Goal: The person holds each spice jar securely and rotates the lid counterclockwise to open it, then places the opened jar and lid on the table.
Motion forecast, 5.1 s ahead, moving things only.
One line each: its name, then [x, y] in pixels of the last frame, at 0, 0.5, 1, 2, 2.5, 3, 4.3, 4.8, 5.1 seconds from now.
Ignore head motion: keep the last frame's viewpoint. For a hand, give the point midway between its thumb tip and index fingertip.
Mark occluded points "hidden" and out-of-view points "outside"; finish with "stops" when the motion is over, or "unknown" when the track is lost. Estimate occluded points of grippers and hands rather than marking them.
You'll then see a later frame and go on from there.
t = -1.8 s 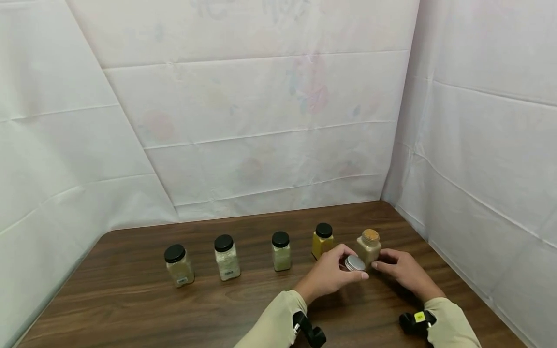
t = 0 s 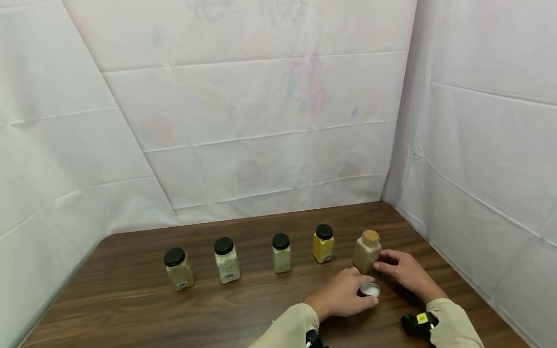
left hand: [372, 291] [375, 300] [374, 297] [366, 289] [335, 272] [319, 258] [315, 255] [315, 258] [316, 260]
right hand: [368, 260] [368, 261] [368, 261] [373, 257] [376, 266] [376, 268] [336, 273] [332, 262] [332, 254]

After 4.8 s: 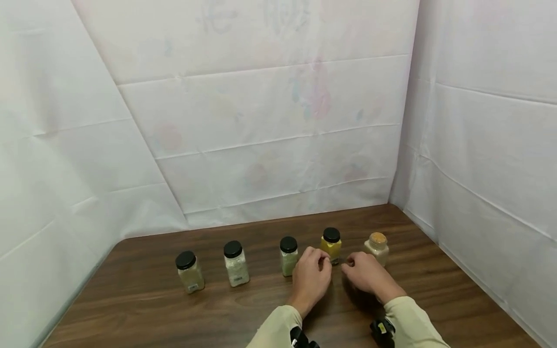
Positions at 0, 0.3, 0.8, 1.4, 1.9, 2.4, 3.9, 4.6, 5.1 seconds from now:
left hand: [323, 260] [323, 262] [321, 257] [318, 241] [321, 236] [326, 235] [329, 237] stops
right hand: [339, 265] [339, 257] [333, 256] [331, 253] [331, 254] [331, 255] [329, 259] stops

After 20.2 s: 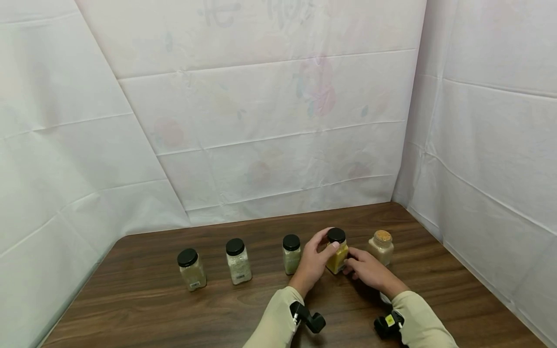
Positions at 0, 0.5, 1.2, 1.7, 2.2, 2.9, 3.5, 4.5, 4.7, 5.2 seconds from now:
black jar lid with white liner: [336, 235] [335, 235] [330, 239] [326, 252] [332, 268] [343, 278] [348, 282] [354, 293] [356, 295] [357, 300]
left hand: [330, 236] [329, 235] [325, 240] [320, 254] [327, 268] [338, 283] [344, 283] [352, 296] [352, 298] [353, 302]

